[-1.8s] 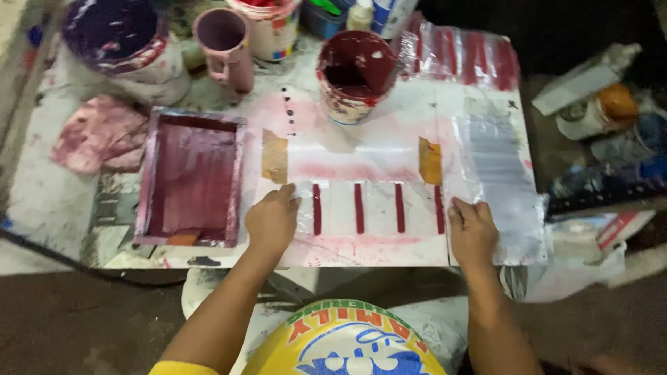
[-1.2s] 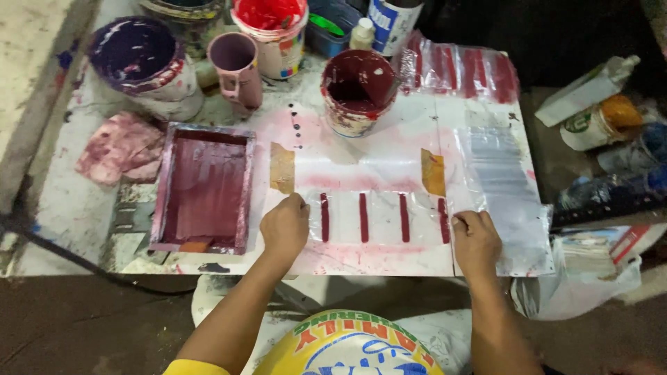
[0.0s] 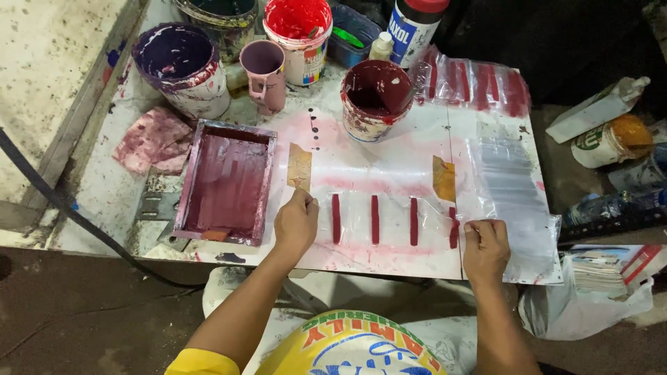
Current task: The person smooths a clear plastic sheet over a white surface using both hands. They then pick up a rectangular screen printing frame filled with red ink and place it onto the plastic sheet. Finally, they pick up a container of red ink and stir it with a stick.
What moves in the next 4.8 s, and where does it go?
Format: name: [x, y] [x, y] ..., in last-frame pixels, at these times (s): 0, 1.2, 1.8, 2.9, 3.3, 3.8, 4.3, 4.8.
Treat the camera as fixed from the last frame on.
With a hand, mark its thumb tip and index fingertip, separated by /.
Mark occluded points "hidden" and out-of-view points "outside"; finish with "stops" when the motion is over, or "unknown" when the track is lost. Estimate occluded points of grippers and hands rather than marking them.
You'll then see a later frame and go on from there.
clear plastic sheet with four red stripes: [389, 220] [414, 202] [481, 154] [497, 89] [486, 74] [473, 75] [470, 82] [470, 82]
ink-stained stirring stick: hidden hidden hidden hidden [370, 51] [366, 61] [370, 59] [393, 72]
left hand: [313, 208]/[311, 207] [345, 177]/[344, 170] [426, 122]/[434, 120] [430, 62]/[435, 61] [427, 68]/[426, 65] [432, 78]/[425, 61] [439, 53]/[435, 51] [409, 126]/[408, 129]
right hand: [468, 227]/[469, 228] [504, 216]/[508, 209] [566, 178]/[560, 166] [581, 113]/[581, 105] [562, 89]/[556, 79] [537, 85]/[532, 74] [552, 81]/[560, 67] [542, 171]/[538, 162]

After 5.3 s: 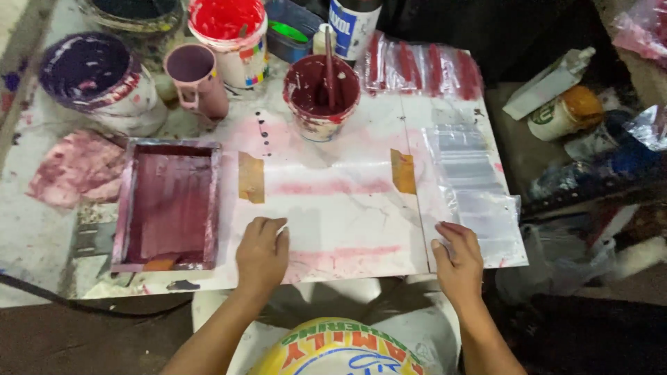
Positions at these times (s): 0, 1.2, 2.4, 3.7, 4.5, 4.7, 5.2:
blank clear plastic sheet: hidden [475, 194] [474, 205] [525, 135] [520, 114] [486, 189] [473, 187]
left hand: [283, 228]/[284, 223] [304, 236]/[308, 228] [443, 216]/[442, 220] [458, 209]/[440, 175] [474, 183]/[471, 160] [455, 167]/[459, 165] [458, 156]/[461, 125]
right hand: [437, 240]/[436, 227] [498, 210]/[499, 212] [476, 245]/[482, 239] [540, 126]/[536, 120] [538, 102]/[534, 93] [506, 179]/[505, 175] [486, 238]/[477, 236]

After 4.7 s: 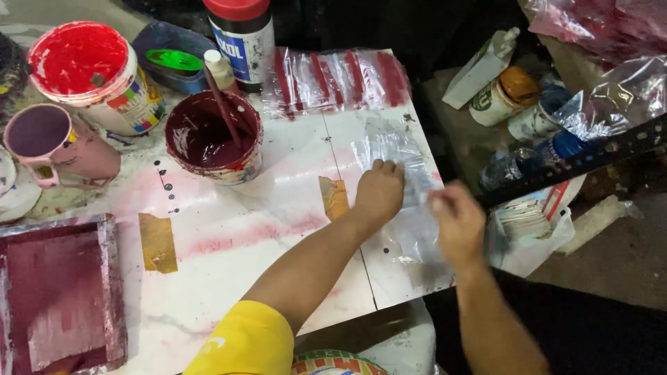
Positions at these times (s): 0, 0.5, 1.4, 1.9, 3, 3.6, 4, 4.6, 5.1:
blank clear plastic sheet: [419, 214] [408, 210] [413, 228] [379, 210] [255, 262] [264, 284] [262, 282] [258, 281] [264, 276]
left hand: [391, 184]/[395, 181] [393, 172]/[392, 137] [411, 167]/[399, 174] [366, 182]/[351, 194] [205, 258]/[206, 258] [183, 306]/[178, 300] [173, 315]/[173, 304] [164, 316]/[166, 307] [175, 309]/[176, 308]
right hand: [436, 201]/[436, 195] [424, 271]/[413, 272] [422, 304]/[412, 302] [413, 289]/[438, 254] [321, 326]/[328, 255] [348, 282]/[351, 255] [357, 282]/[356, 261] [345, 280]/[351, 263] [341, 278]/[347, 257]

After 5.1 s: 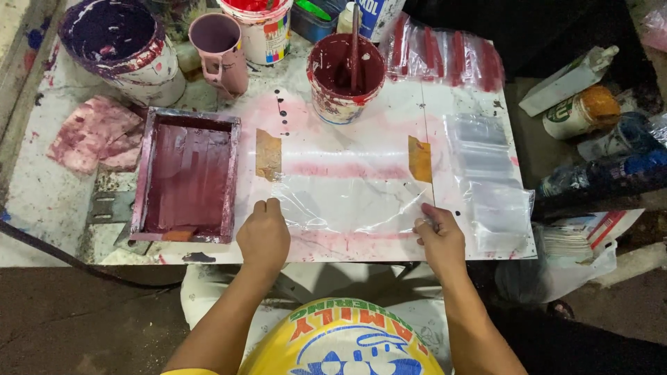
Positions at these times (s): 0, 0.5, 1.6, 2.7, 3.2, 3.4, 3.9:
left hand: [274, 214]/[274, 213] [347, 241]/[344, 211] [362, 240]/[347, 216] [369, 243]/[362, 211] stops
right hand: [420, 222]/[426, 207] [422, 222]/[427, 207] [437, 208]/[433, 192] [430, 182]/[421, 173] [421, 215]/[418, 199] [425, 215]/[425, 199] [403, 203]/[411, 183]

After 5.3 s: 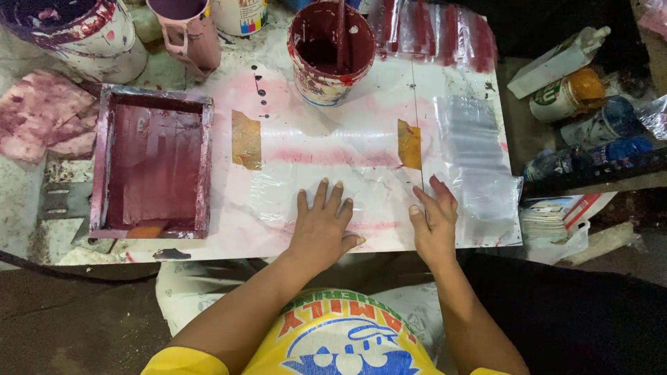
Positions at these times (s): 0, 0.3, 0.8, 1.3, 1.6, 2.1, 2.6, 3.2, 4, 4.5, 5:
left hand: [358, 237]/[349, 203] [360, 236]/[350, 202] [360, 236]/[350, 202] [360, 236]/[351, 202] [361, 237]/[350, 202] [363, 240]/[349, 204] [363, 240]/[350, 205] [364, 240]/[351, 205] [364, 239]/[350, 204] [363, 240]/[349, 205] [347, 231]/[331, 195]
right hand: [415, 205]/[415, 188] [404, 209]/[405, 190] [401, 211]/[403, 192] [398, 212]/[402, 193] [398, 211]/[402, 192] [416, 209]/[422, 186] [413, 167]/[413, 153] [424, 153]/[408, 142] [439, 175]/[435, 151] [418, 164]/[428, 155] [418, 221]/[418, 213]

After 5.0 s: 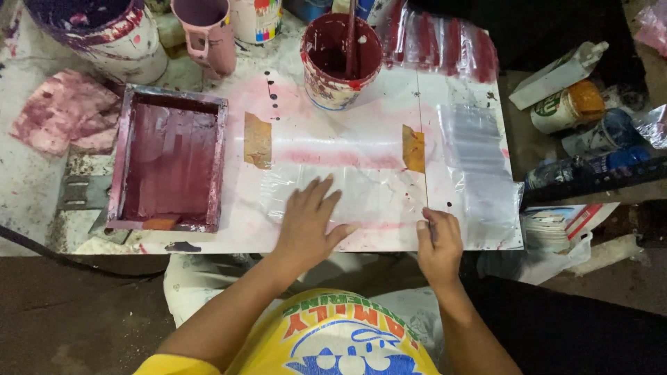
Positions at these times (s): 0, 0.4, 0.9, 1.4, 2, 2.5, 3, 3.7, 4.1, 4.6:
left hand: [354, 228]/[339, 192] [311, 252]/[292, 215] [308, 248]/[284, 215] [299, 246]/[274, 218] [305, 252]/[278, 216] [300, 250]/[276, 219] [313, 250]/[296, 207] [306, 253]/[284, 217] [306, 251]/[283, 217] [323, 250]/[302, 210]
right hand: [423, 220]/[423, 212] [411, 238]/[417, 214] [408, 235]/[413, 214] [407, 236]/[412, 216] [408, 236]/[412, 217] [407, 232]/[412, 214] [406, 236]/[413, 218] [403, 242]/[407, 224] [401, 242]/[406, 224] [394, 243]/[403, 222]

